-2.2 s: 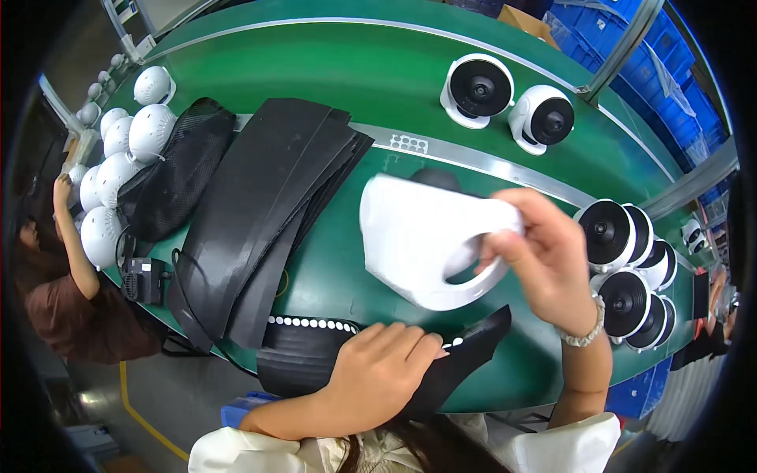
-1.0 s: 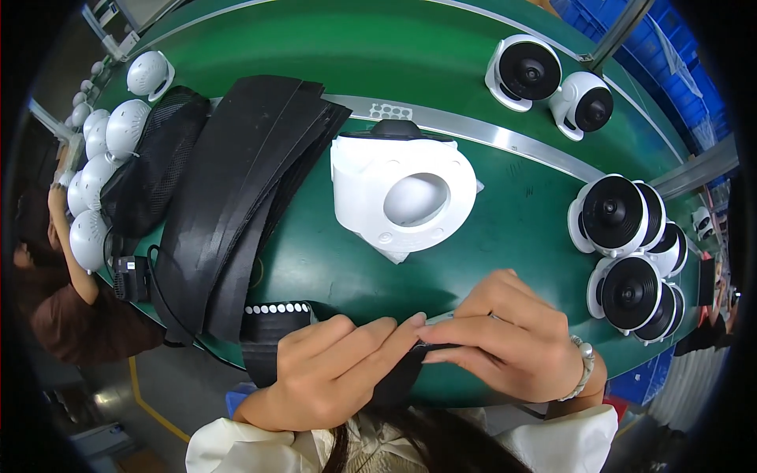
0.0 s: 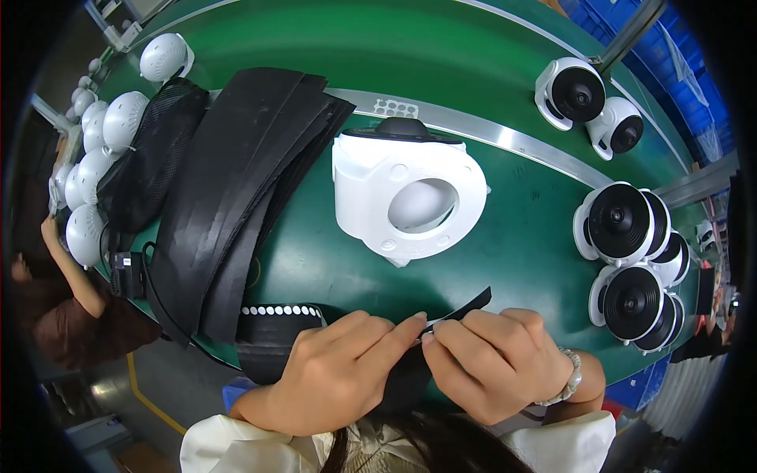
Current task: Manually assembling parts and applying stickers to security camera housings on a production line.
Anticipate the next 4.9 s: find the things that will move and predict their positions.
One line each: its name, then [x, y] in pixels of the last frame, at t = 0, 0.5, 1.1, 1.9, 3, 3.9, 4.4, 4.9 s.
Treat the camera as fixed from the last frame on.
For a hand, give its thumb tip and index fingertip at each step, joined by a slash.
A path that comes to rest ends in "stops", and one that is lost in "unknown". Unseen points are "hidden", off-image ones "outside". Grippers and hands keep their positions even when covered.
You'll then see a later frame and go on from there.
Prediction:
white security camera with black face: [409, 190] [409, 190] [409, 190] [396, 183] [403, 185] stops
black sheet of round stickers: [396, 376] [397, 377] [395, 367] [394, 351] [394, 351] [394, 351] [382, 359] [385, 362]
small round black sticker: hidden hidden [509, 273] [396, 178] stops
small round black sticker: hidden hidden hidden [430, 159] [462, 177] [471, 179] stops
left hand: [383, 347]/[416, 320] [385, 341]/[411, 315] [401, 335]/[403, 318] [407, 310]/[396, 312] [413, 308]/[394, 310] [401, 304]/[387, 306] [388, 333]/[403, 298] [378, 344]/[408, 325]
right hand: [455, 351]/[437, 340] [450, 338]/[434, 345] [490, 268]/[512, 252] [430, 183]/[441, 135] [472, 183]/[485, 169] [496, 178]/[528, 170] [444, 332]/[439, 307] [447, 345]/[444, 333]

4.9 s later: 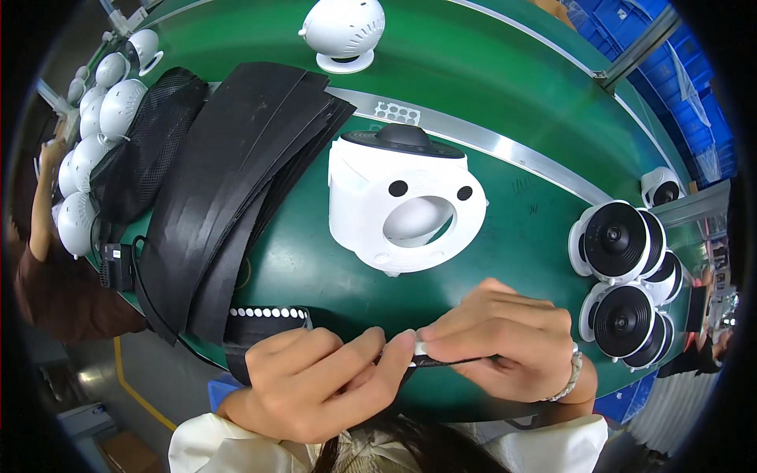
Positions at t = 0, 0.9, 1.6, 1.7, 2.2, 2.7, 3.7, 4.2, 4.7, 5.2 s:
white security camera with black face: [406, 199] [406, 199] [406, 199] [406, 199] [406, 199] [403, 197] [395, 203] [398, 203] [399, 199] [426, 182]
black sheet of round stickers: [373, 369] [384, 385] [383, 385] [382, 384] [381, 377] [386, 376] [388, 376] [383, 376] [384, 376] [371, 370]
small round black sticker: hidden hidden hidden hidden [443, 367] [401, 260] [393, 260] stops
left hand: [367, 356]/[399, 339] [366, 353]/[397, 328] [360, 354]/[395, 319] [358, 355]/[394, 318] [368, 343]/[385, 321] [400, 338]/[388, 324] [402, 333]/[392, 326] [393, 336]/[385, 327] [391, 334]/[385, 323] [394, 343]/[386, 333]
right hand: [437, 359]/[435, 349] [450, 343]/[427, 358] [448, 334]/[425, 360] [444, 337]/[424, 360] [456, 351]/[448, 367] [412, 271]/[439, 240] [480, 247]/[491, 229] [451, 269]/[459, 255] [452, 266]/[457, 249] [436, 222]/[448, 179]

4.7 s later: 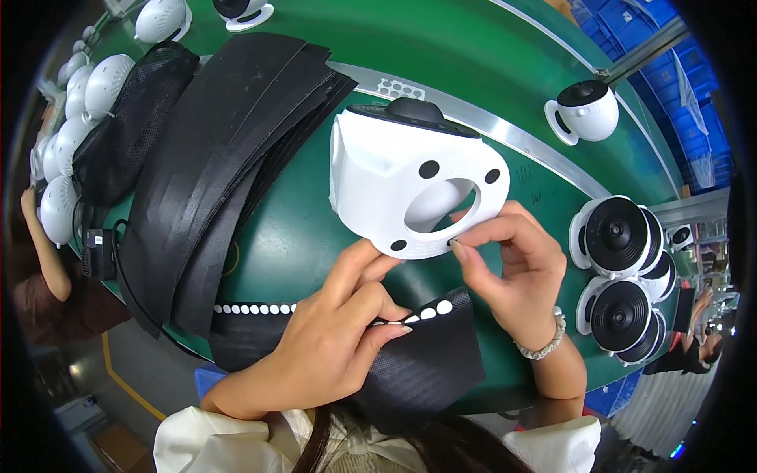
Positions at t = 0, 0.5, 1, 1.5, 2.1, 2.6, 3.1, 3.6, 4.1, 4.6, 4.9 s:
white security camera with black face: [420, 180] [515, 153] outside [534, 29] [540, 25] stops
black sheet of round stickers: [381, 369] [368, 366] [338, 358] [357, 356] [285, 339] [281, 345] [305, 366] [316, 363] [342, 376] [354, 384] [359, 381]
white security camera with black face: [583, 112] [583, 112] [583, 112] [583, 112] [589, 142] [644, 156] hidden [437, 176] [403, 190] stops
left hand: [393, 327]/[388, 316] [395, 336]/[387, 325] [399, 324]/[384, 317] [399, 335]/[388, 323] [394, 335]/[387, 327] [419, 324]/[408, 315] [428, 376]/[407, 347] [420, 365]/[407, 349] [408, 347]/[397, 335] [341, 345]/[377, 316] [343, 345]/[379, 305]
right hand: [458, 256]/[465, 238] [454, 208]/[464, 162] [482, 60]/[488, 60] [474, 81]/[496, 76] [631, 148]/[633, 138] [655, 147]/[647, 138] unknown

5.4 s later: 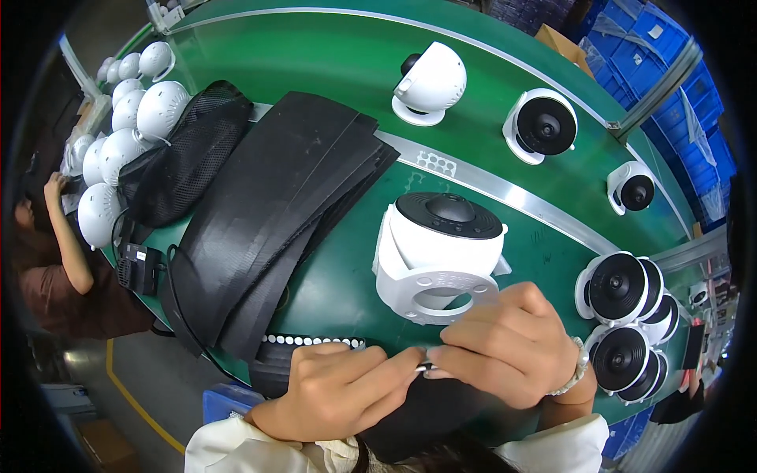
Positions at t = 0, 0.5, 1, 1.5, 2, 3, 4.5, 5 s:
black sheet of round stickers: [396, 408] [394, 407] [397, 398] [401, 398] [402, 400] [395, 386] [400, 415] [341, 444]
white security camera with black face: [442, 254] [442, 254] [442, 264] [441, 267] [442, 266] [449, 272] stops
white security camera with black face: [429, 83] [429, 83] [429, 83] [429, 83] [429, 83] [550, 196] [594, 356] [594, 356]
left hand: [403, 375]/[415, 352] [413, 362]/[414, 349] [433, 363]/[433, 353] [435, 371]/[432, 358] [439, 373]/[442, 354] [404, 357]/[405, 348] [409, 420]/[400, 362] [338, 421]/[301, 370]
right hand: [454, 366]/[439, 359] [463, 380]/[456, 367] [466, 286]/[475, 271] [474, 273]/[477, 262] [473, 272]/[479, 262] [537, 207]/[577, 170] [467, 399]/[472, 377] [534, 396]/[542, 386]

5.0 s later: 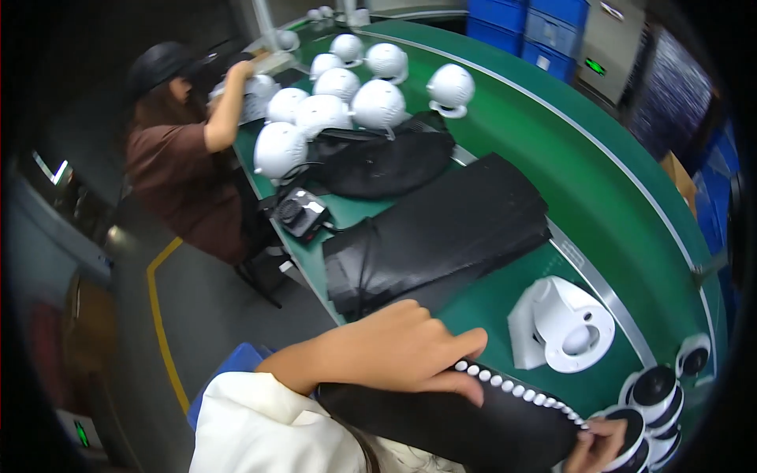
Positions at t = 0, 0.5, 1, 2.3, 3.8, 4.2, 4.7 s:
black sheet of round stickers: [455, 420] [439, 363] [440, 366] [487, 369] [483, 369] [485, 373] [488, 374]
left hand: [470, 397]/[464, 351] [545, 412]/[555, 388] [551, 415]/[550, 407] [520, 416]/[525, 404] [526, 418]/[549, 402] [525, 415]/[545, 404] [530, 418]/[555, 405]
right hand: [583, 432]/[590, 426] [571, 408]/[575, 408] [582, 411]/[582, 409] [544, 433]/[550, 411] [572, 405]/[567, 404] [561, 408]/[569, 405] [562, 409]/[569, 406]

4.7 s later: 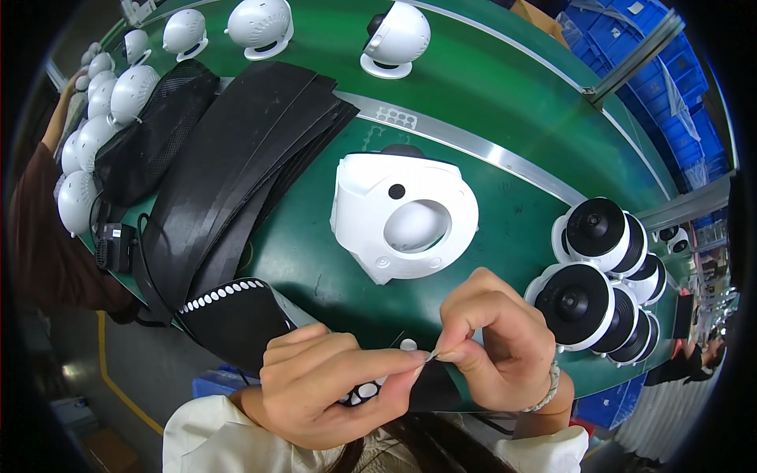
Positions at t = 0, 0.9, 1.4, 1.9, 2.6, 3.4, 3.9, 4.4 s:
black sheet of round stickers: [284, 343] [301, 345] [337, 371] [344, 375] [285, 346] [277, 341] [290, 349] [330, 320]
white security camera with black face: [396, 38] [396, 38] [396, 38] [396, 38] [396, 38] [601, 72] [614, 118] [564, 196]
left hand: [400, 366]/[416, 348] [397, 381]/[405, 363] [408, 366]/[403, 355] [417, 344]/[421, 337] [356, 306]/[378, 282] [341, 315]/[362, 293] [326, 310]/[344, 290] [315, 305]/[331, 288]
right hand: [433, 349]/[445, 340] [433, 368]/[440, 354] [423, 366]/[435, 370] [433, 368]/[425, 378] [563, 55]/[587, 65] [603, 81]/[585, 76] [596, 111]/[608, 107] [531, 174]/[590, 135]

